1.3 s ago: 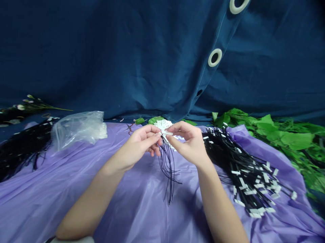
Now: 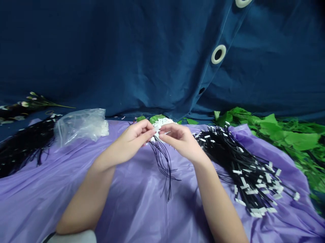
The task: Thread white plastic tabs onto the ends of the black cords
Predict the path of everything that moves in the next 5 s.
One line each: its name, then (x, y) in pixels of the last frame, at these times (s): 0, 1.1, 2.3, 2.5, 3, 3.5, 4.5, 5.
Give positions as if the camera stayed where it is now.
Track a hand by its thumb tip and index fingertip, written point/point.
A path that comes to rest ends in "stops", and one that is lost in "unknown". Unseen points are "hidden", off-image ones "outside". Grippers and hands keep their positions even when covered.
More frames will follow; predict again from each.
bundle of black cords: (162, 157) (167, 164) (163, 163) (157, 156) (151, 150) (158, 158) (164, 164) (157, 153)
white plastic tab: (157, 134) (155, 125) (152, 128) (144, 122) (139, 117) (149, 121) (148, 120) (148, 119)
left hand: (158, 130)/(153, 136) (154, 127)/(151, 131) (151, 131)/(150, 134) (144, 126)/(144, 130) (140, 121)/(137, 124) (150, 126)/(144, 129) (158, 130)/(151, 135) (150, 122)/(144, 127)
right hand: (158, 137)/(158, 132) (156, 138)/(156, 139) (158, 141)/(162, 145) (174, 145)/(174, 143) (202, 148)/(199, 150) (169, 137)/(167, 139) (163, 137)/(165, 140) (223, 139)/(222, 148)

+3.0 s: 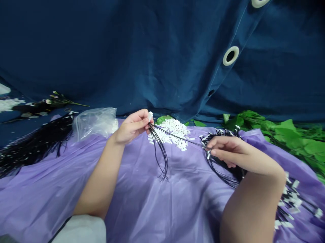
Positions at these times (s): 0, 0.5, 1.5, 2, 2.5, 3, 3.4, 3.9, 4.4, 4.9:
bundle of black cords: (160, 148) (167, 156) (172, 163) (166, 152) (171, 158) (172, 163) (169, 166) (167, 168) (165, 171) (161, 171)
white plastic tab: (150, 116) (160, 121) (159, 119) (158, 118) hidden hidden hidden hidden hidden hidden
left hand: (151, 120)/(148, 123) (160, 125)/(154, 128) (168, 129)/(161, 134) (160, 122)/(154, 126) (168, 128)/(161, 133) (173, 135)/(170, 140) (171, 129)/(168, 132) (171, 129)/(167, 133) (171, 129)/(167, 135) (171, 132)/(165, 135)
right hand: (211, 150)/(208, 152) (179, 137)/(177, 138) (173, 136)/(173, 140) (235, 142)/(233, 150) (217, 117)/(211, 120) (172, 131)/(173, 135) (178, 131)/(179, 130) (178, 133)/(178, 134) (178, 132)/(176, 135) (175, 132)/(174, 136)

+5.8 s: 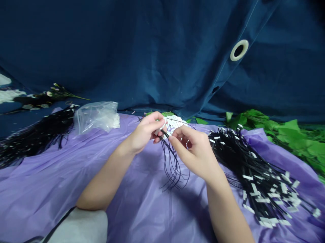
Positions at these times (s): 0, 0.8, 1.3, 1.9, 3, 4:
left hand: (168, 120)/(163, 124) (171, 122)/(164, 125) (174, 124)/(166, 127) stops
right hand: (171, 138)/(173, 143) (283, 109)/(267, 114) (193, 134)/(188, 133) (193, 132)/(189, 134) (187, 130)/(186, 133) (186, 130)/(183, 133)

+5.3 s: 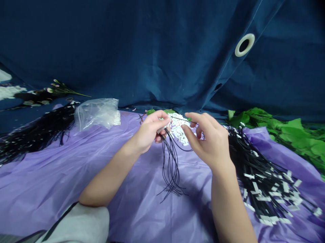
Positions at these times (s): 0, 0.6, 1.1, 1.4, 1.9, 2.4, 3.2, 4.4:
bundle of black cords: (171, 161) (168, 157) (165, 156) (168, 156) (170, 158) stops
left hand: (173, 119)/(166, 122) (167, 114)/(161, 120) (166, 114)/(162, 121) (167, 115)/(163, 121) (167, 115)/(165, 121) (171, 118)/(167, 121) (172, 121)/(169, 124) (175, 119)/(170, 125)
right hand: (186, 126)/(187, 117) (172, 136)/(169, 135) (168, 137)/(165, 135) (169, 136)/(167, 134) (171, 130)/(172, 131) (177, 131)/(176, 134) (275, 108)/(262, 110) (195, 123)/(196, 125)

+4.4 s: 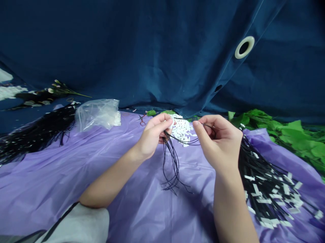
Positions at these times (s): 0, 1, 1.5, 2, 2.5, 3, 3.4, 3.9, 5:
left hand: (176, 120)/(171, 126) (176, 121)/(170, 127) (169, 116)/(164, 123) (173, 120)/(168, 124) (171, 120)/(166, 124) (178, 123)/(171, 128) (180, 126)/(172, 129) (181, 126)/(175, 130) (173, 119)/(167, 124)
right hand: (195, 124)/(197, 126) (188, 127)/(185, 124) (172, 139)/(172, 141) (178, 138)/(180, 139) (294, 127)/(288, 121) (221, 130)/(222, 121) (194, 131)/(191, 133) (194, 130)/(190, 131) (186, 129)/(183, 126)

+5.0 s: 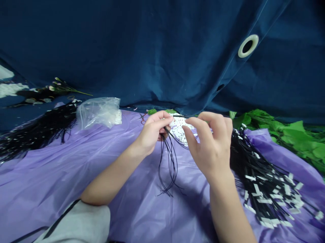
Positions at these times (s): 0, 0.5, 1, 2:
left hand: (175, 118)/(169, 123) (168, 112)/(164, 119) (169, 113)/(166, 120) (177, 119)/(169, 124)
right hand: (189, 128)/(186, 124) (172, 136)/(166, 140) (169, 136)/(168, 141) (264, 126)/(249, 124)

